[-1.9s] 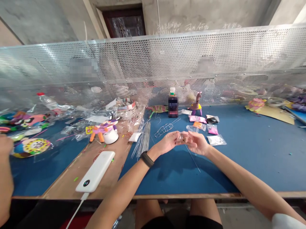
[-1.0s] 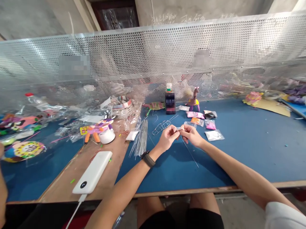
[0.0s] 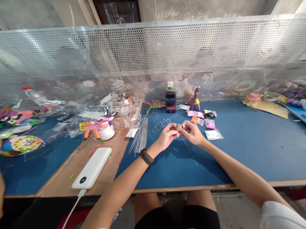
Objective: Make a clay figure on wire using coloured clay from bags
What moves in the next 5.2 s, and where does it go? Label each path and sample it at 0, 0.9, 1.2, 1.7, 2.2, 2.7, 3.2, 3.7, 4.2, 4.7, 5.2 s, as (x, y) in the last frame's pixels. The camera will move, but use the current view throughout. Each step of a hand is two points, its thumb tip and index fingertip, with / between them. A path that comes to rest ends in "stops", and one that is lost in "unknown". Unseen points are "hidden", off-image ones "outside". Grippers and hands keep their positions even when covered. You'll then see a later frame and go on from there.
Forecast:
small clear plastic clay bag: (180, 128) (172, 128) (173, 129) (172, 129) (177, 130) (177, 130) (177, 127) (175, 129) (180, 129) (178, 129) (178, 126)
left hand: (179, 131)/(175, 129) (174, 129)/(167, 130) (175, 127)/(167, 131) (174, 125)/(167, 132) (179, 130)/(174, 133) (176, 128)/(171, 131) (175, 128)/(172, 131) (174, 124)/(168, 131) (181, 131)/(178, 132) (176, 128)/(172, 132) (178, 131)/(176, 132)
right hand: (178, 130)/(184, 130) (174, 135)/(174, 132) (174, 138)/(173, 130) (174, 138)/(170, 128) (180, 130)/(181, 130) (177, 133)/(179, 133) (178, 131)/(179, 131) (173, 135)/(174, 131) (180, 126)/(184, 130) (178, 129)/(182, 134) (179, 125)/(183, 130)

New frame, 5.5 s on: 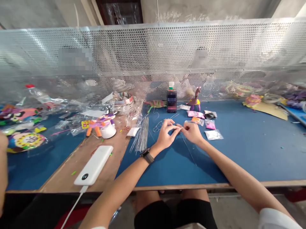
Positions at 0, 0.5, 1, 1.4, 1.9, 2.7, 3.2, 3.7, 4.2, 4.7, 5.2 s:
dark brown clay lump: (178, 130) (177, 131) (176, 132) (175, 137) (177, 135) (173, 129) (171, 127) (174, 131) (175, 137) (172, 133) (168, 131)
small clear plastic clay bag: (180, 127) (180, 126) (180, 127) (179, 132) (181, 134) (181, 124) (173, 118) (176, 120) (179, 127) (178, 127) (181, 124)
single thin straight wire: (189, 151) (189, 151) (189, 151) (189, 151) (189, 151) (181, 146) (176, 150) (169, 151) stops
left hand: (179, 129)/(180, 130) (179, 136)/(175, 120) (177, 136)/(176, 129) (181, 140)/(174, 139) (182, 141)/(174, 138) (176, 130)/(177, 129) (172, 126)/(173, 124) (171, 129)/(178, 127) (176, 124)/(180, 133) (173, 123)/(173, 132) (167, 119)/(171, 128)
right hand: (179, 126)/(186, 132) (181, 123)/(184, 129) (180, 125)/(185, 133) (179, 130)/(185, 136) (181, 133)/(187, 136) (185, 122)/(185, 127) (177, 130)/(179, 137) (179, 134)/(179, 132) (180, 129)/(179, 126) (181, 126)/(183, 128) unknown

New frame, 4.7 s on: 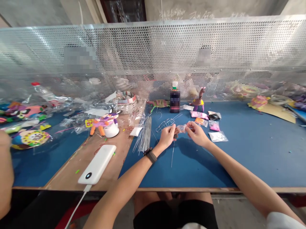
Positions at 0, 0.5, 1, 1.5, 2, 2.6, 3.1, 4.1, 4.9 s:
dark brown clay lump: (175, 134) (171, 132) (172, 133) (169, 128) (177, 129) (179, 127) (177, 129) (173, 138) (169, 131)
small clear plastic clay bag: (182, 128) (185, 125) (188, 123) (181, 130) (178, 143) (181, 136) (180, 140) (182, 130) (179, 128)
left hand: (176, 124)/(177, 133) (171, 119)/(174, 129) (174, 121)/(175, 126) (169, 118)/(169, 121) (173, 120)/(181, 123) (178, 124)/(179, 121) (176, 124)/(179, 122) (179, 125)/(179, 136) (175, 122)/(174, 129)

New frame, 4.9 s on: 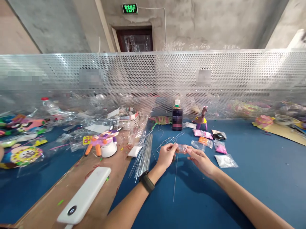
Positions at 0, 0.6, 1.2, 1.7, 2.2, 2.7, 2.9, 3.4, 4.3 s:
small clear plastic clay bag: (182, 149) (182, 148) (183, 148) (184, 148) (184, 149) (179, 152) (178, 160) (184, 149) (186, 145)
left hand: (177, 142)/(176, 150) (180, 150)/(184, 152) (169, 138)/(172, 149) (177, 142)/(179, 147) (180, 146)/(180, 150) (167, 136)/(177, 142) (173, 140)/(182, 149) (169, 135)/(173, 148) (170, 137)/(173, 146)
right hand: (187, 150)/(182, 154) (181, 159)/(175, 165) (190, 146)/(186, 150) (189, 148)/(184, 149) (186, 152)/(184, 153) (182, 156)/(175, 150) (178, 164)/(169, 158) (189, 150)/(182, 147) (192, 144)/(184, 140)

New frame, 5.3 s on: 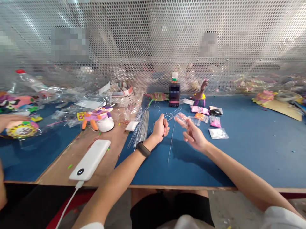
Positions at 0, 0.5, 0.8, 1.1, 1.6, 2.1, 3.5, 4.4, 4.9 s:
dark brown clay lump: (164, 129) (166, 130) (170, 131) (167, 126) (166, 126) (166, 126) (171, 135) (174, 134) (172, 136)
small clear plastic clay bag: (181, 120) (176, 124) (180, 128) (178, 128) (178, 132) (191, 123) (187, 105) stops
left hand: (164, 112)/(165, 124) (171, 117)/(176, 121) (178, 123)/(178, 124) (173, 117)/(173, 121) (177, 121)/(180, 134) (167, 114)/(168, 117) (168, 117)/(170, 133) (175, 123)/(179, 128) (168, 123)/(175, 134)
right hand: (188, 118)/(178, 116) (183, 128)/(175, 124) (180, 132)/(175, 132) (179, 129)/(173, 133) (175, 138)/(173, 143) (197, 112)/(192, 127) (165, 144)/(170, 124) (176, 129)/(175, 138) (167, 145)/(170, 127)

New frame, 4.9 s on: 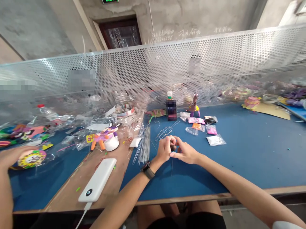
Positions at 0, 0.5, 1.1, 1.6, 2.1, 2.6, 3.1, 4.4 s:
dark brown clay lump: (173, 146) (176, 139) (175, 140) (176, 138) (176, 140) (171, 139) (176, 139) (183, 138)
left hand: (167, 134)/(175, 144) (178, 140)/(179, 130) (181, 142)/(179, 141) (178, 140)/(178, 136) (177, 141)/(180, 136) (178, 138)/(176, 138) (174, 139)/(176, 131) (193, 158)/(196, 156)
right hand: (169, 155)/(170, 139) (176, 144)/(174, 136) (177, 137)/(182, 147) (180, 134)/(176, 135) (178, 135)/(175, 138) (176, 152)/(171, 134) (175, 143)/(174, 130) (177, 139)/(178, 136)

